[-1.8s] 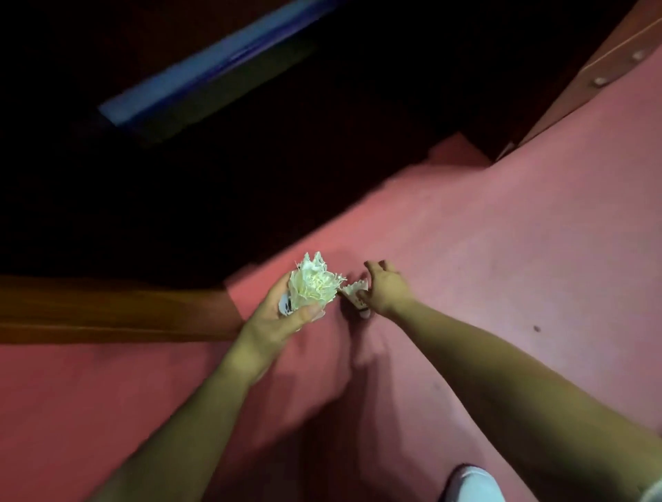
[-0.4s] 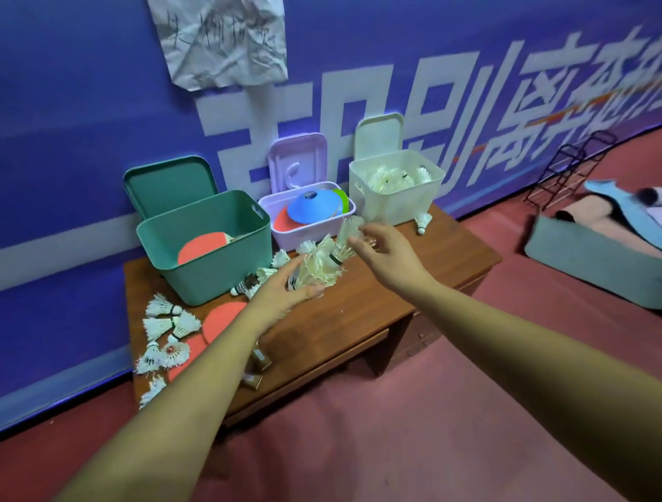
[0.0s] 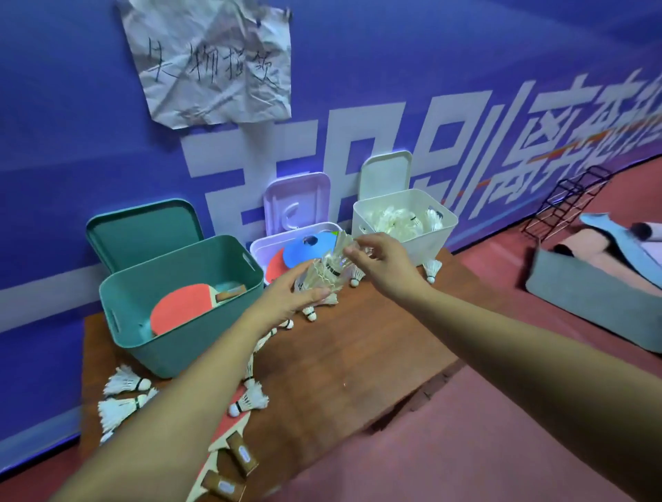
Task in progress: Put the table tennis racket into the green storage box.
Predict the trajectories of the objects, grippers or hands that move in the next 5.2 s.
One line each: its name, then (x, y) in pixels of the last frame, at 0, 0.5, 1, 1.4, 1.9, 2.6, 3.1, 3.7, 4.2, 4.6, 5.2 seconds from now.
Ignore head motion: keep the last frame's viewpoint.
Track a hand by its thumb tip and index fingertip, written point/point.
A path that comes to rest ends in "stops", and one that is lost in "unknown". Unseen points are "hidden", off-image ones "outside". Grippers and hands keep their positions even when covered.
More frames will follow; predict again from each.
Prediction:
stack of white shuttlecocks: (322, 274) (387, 209) (401, 211) (395, 222) hidden hidden hidden hidden hidden hidden hidden
white shuttlecock: (342, 252) (400, 199) (414, 203) hidden hidden hidden hidden hidden hidden hidden hidden
white shuttlecock: (309, 312) (309, 312) (309, 312) (309, 312) (309, 308) (307, 304) (310, 311) (325, 295) (328, 299) (350, 272) (387, 265)
white shuttlecock: (328, 299) (328, 299) (328, 299) (328, 299) (328, 299) (328, 299) (332, 283) (333, 290) (336, 295) (359, 268) (390, 261)
white shuttlecock: (357, 276) (357, 276) (357, 276) (357, 276) (357, 276) (357, 276) (357, 276) (357, 277) (358, 284) (371, 257) (391, 259)
left hand: (331, 295)/(329, 267) (393, 220)/(386, 208) (403, 222)/(390, 212) (397, 229)/(380, 214) (349, 267)/(348, 264) (312, 307)/(299, 300) (317, 317)/(306, 304) (339, 298)/(325, 287) (339, 305)/(330, 290) (360, 281)/(354, 262) (405, 269)/(388, 256)
right hand: (345, 249)/(343, 254) (406, 199)/(404, 211) (419, 198)/(419, 199) (410, 209)/(409, 206) (379, 224)/(376, 222) (334, 292)/(338, 293) (344, 274)/(349, 276) (359, 271)/(362, 265) (371, 274)/(371, 274) (387, 247)/(386, 249) (434, 251)/(438, 258)

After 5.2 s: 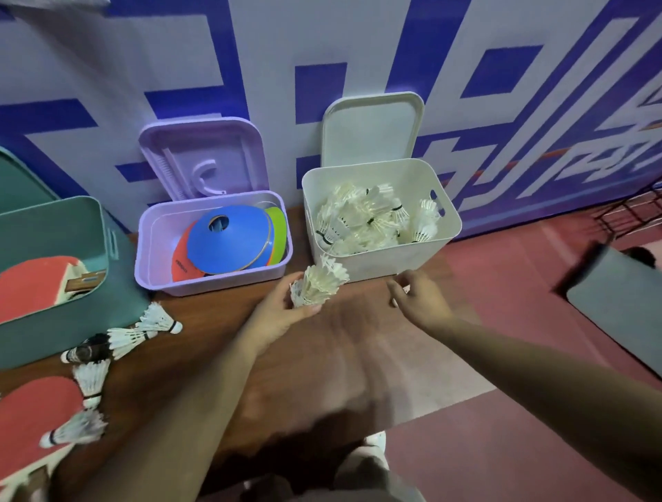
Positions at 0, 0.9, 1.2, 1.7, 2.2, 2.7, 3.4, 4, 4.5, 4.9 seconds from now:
white shuttlecock: (305, 292) (345, 255) (380, 204) (424, 181) hidden hidden hidden hidden hidden hidden
white shuttlecock: (319, 283) (328, 249) (359, 204) (405, 189) hidden hidden hidden hidden hidden hidden
white shuttlecock: (331, 272) (347, 236) (380, 191) (418, 178) hidden hidden hidden hidden hidden hidden
white shuttlecock: (399, 295) (393, 243) (391, 171) (412, 175) hidden hidden hidden hidden hidden hidden
white shuttlecock: (76, 430) (76, 430) (76, 430) (76, 430) (76, 430) (76, 430) (76, 430) (90, 428) (39, 420) (47, 404)
white shuttlecock: (91, 381) (91, 381) (91, 381) (91, 381) (91, 381) (91, 381) (91, 381) (91, 381) (87, 387) (79, 361)
left hand: (321, 311)/(310, 279) (352, 273)/(335, 244) (381, 226)/(371, 193) (437, 187)/(406, 183) (387, 226)/(360, 193) (359, 212)/(344, 189) (50, 376)/(35, 365) (77, 441)/(78, 403) (25, 442)/(15, 425) (38, 421)/(32, 393)
right hand: (391, 281)/(395, 293) (432, 234)/(437, 235) (436, 160)/(436, 163) (425, 169)/(427, 154) (400, 226)/(404, 187) (397, 202)/(401, 171) (177, 301)/(195, 271) (115, 392)/(135, 375) (78, 395)/(87, 372) (73, 367)/(77, 365)

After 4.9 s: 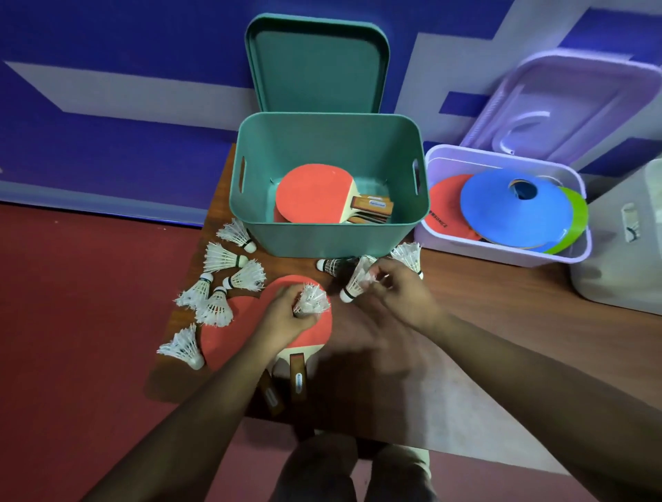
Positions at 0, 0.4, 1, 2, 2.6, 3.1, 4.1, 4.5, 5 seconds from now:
white shuttlecock: (311, 300) (342, 296) (314, 292) (349, 292) (332, 301) (409, 298) (433, 299) (447, 298) (588, 275)
white shuttlecock: (359, 278) (359, 284) (327, 281) (359, 288) (342, 297) (421, 291) (450, 297) (467, 292) (607, 266)
white shuttlecock: (376, 270) (376, 270) (365, 288) (372, 283) (355, 292) (433, 284) (468, 294) (488, 287) (638, 259)
white shuttlecock: (409, 258) (409, 258) (409, 258) (409, 258) (400, 266) (447, 279) (486, 291) (510, 283) outside
black shuttlecock: (336, 266) (336, 266) (336, 266) (336, 266) (336, 266) (336, 266) (372, 278) (389, 283) (558, 280)
left hand: (320, 317)/(309, 288) (347, 317)/(347, 281) (329, 310)/(321, 282) (370, 312)/(365, 278) (347, 320)/(344, 287) (433, 326)/(413, 263) (340, 280)/(350, 270) (382, 266)/(379, 273) (546, 272)/(568, 265)
right hand: (363, 284)/(370, 284) (361, 294)/(361, 288) (374, 289)/(366, 266) (391, 280)/(388, 272) (415, 269)/(419, 270) (428, 290)/(427, 286) (468, 290)/(459, 288) (488, 287)/(487, 280) (636, 270)/outside

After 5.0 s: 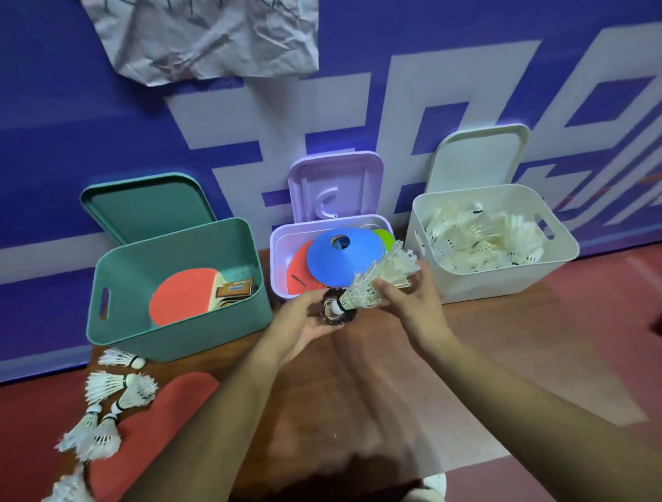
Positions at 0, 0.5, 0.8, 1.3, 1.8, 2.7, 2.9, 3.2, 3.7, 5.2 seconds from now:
white shuttlecock: (356, 296) (493, 222) (502, 209) (483, 204) hidden hidden hidden hidden hidden hidden
white shuttlecock: (371, 285) (507, 212) (515, 206) (495, 203) hidden hidden hidden hidden hidden hidden
white shuttlecock: (387, 273) (521, 203) (526, 203) hidden hidden hidden hidden hidden hidden hidden
white shuttlecock: (401, 262) (539, 194) (538, 197) hidden hidden hidden hidden hidden hidden hidden
black shuttlecock: (335, 307) (470, 227) (478, 211) (460, 208) (456, 203) stops
white shuttlecock: (68, 489) (68, 489) (68, 489) (68, 489) (68, 489) (68, 489) (68, 489) (73, 494) (6, 458) (157, 383)
white shuttlecock: (100, 438) (100, 438) (100, 438) (100, 438) (100, 438) (100, 438) (100, 438) (100, 438) (96, 431) (146, 391)
left hand: (329, 304)/(345, 293) (481, 242)/(472, 214) (488, 217)/(478, 199) (469, 213)/(454, 193) (405, 234)/(390, 221) (64, 496)/(57, 486) (64, 498)/(48, 487) outside/(72, 497) (11, 471)/(0, 474) (74, 427)/(66, 416)
right hand: (374, 284)/(392, 268) (538, 199)/(530, 210) (539, 195)/(534, 211) (520, 190)/(522, 183) (464, 218)/(457, 207) (155, 410)/(169, 385) (109, 436)/(123, 409) (89, 444)/(99, 418) (100, 418)/(107, 415) (159, 394)/(148, 386)

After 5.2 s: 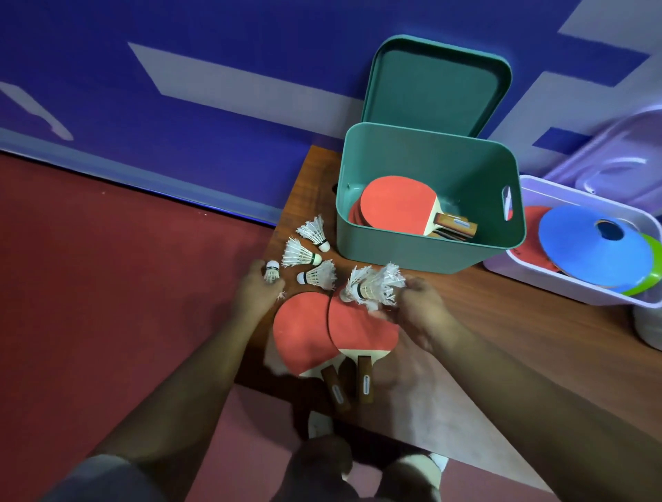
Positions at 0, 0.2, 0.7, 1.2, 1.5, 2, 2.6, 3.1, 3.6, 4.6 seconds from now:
white shuttlecock: (381, 287) (375, 276) (425, 292) (423, 301) (429, 294) (485, 279) outside outside hidden hidden
white shuttlecock: (361, 287) (354, 277) (406, 286) (404, 295) (410, 288) (460, 273) outside outside hidden hidden
white shuttlecock: (272, 275) (301, 282) (373, 281) (383, 290) (391, 283) (440, 268) outside outside hidden hidden
white shuttlecock: (319, 275) (319, 275) (319, 275) (319, 275) (326, 274) (396, 266) outside outside hidden hidden
left hand: (278, 280)/(268, 266) (295, 272)/(290, 262) (368, 280)/(368, 279) (370, 266)/(377, 276) (332, 288)/(320, 266) (413, 290)/(407, 253) outside outside outside (484, 314)/(475, 297)
right hand: (382, 299)/(370, 284) (366, 284)/(359, 270) (413, 291)/(403, 280) (411, 304)/(400, 292) (416, 294)/(407, 283) (467, 280)/(458, 262) outside outside outside outside/(659, 295)

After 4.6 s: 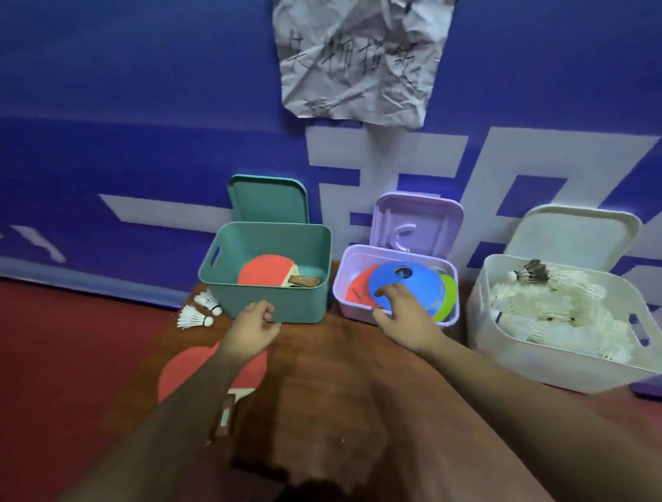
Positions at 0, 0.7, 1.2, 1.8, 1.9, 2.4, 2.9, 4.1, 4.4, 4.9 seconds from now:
white shuttlecock with green band: (193, 318) (193, 318) (156, 307) (161, 299) (167, 298) (254, 264) (446, 285) hidden hidden hidden
white shuttlecock: (208, 301) (208, 301) (201, 299) (189, 315) (194, 311) (250, 287) (423, 285) hidden hidden hidden
left hand: (275, 328)/(271, 317) (173, 316)/(169, 308) (151, 308)/(158, 305) (153, 301)/(150, 295) (159, 301)/(161, 287) (231, 292)/(239, 268) (408, 286)/(408, 277) (433, 299)/(430, 293) (286, 332)/(286, 325) (167, 379)/(165, 373)
right hand: (374, 310)/(377, 299) (198, 326)/(205, 316) (186, 306)/(196, 287) (172, 319)/(185, 285) (174, 317)/(187, 282) (231, 275)/(247, 270) (434, 293)/(437, 294) (518, 297)/(528, 283) (378, 323)/(389, 307) (245, 378)/(263, 372)

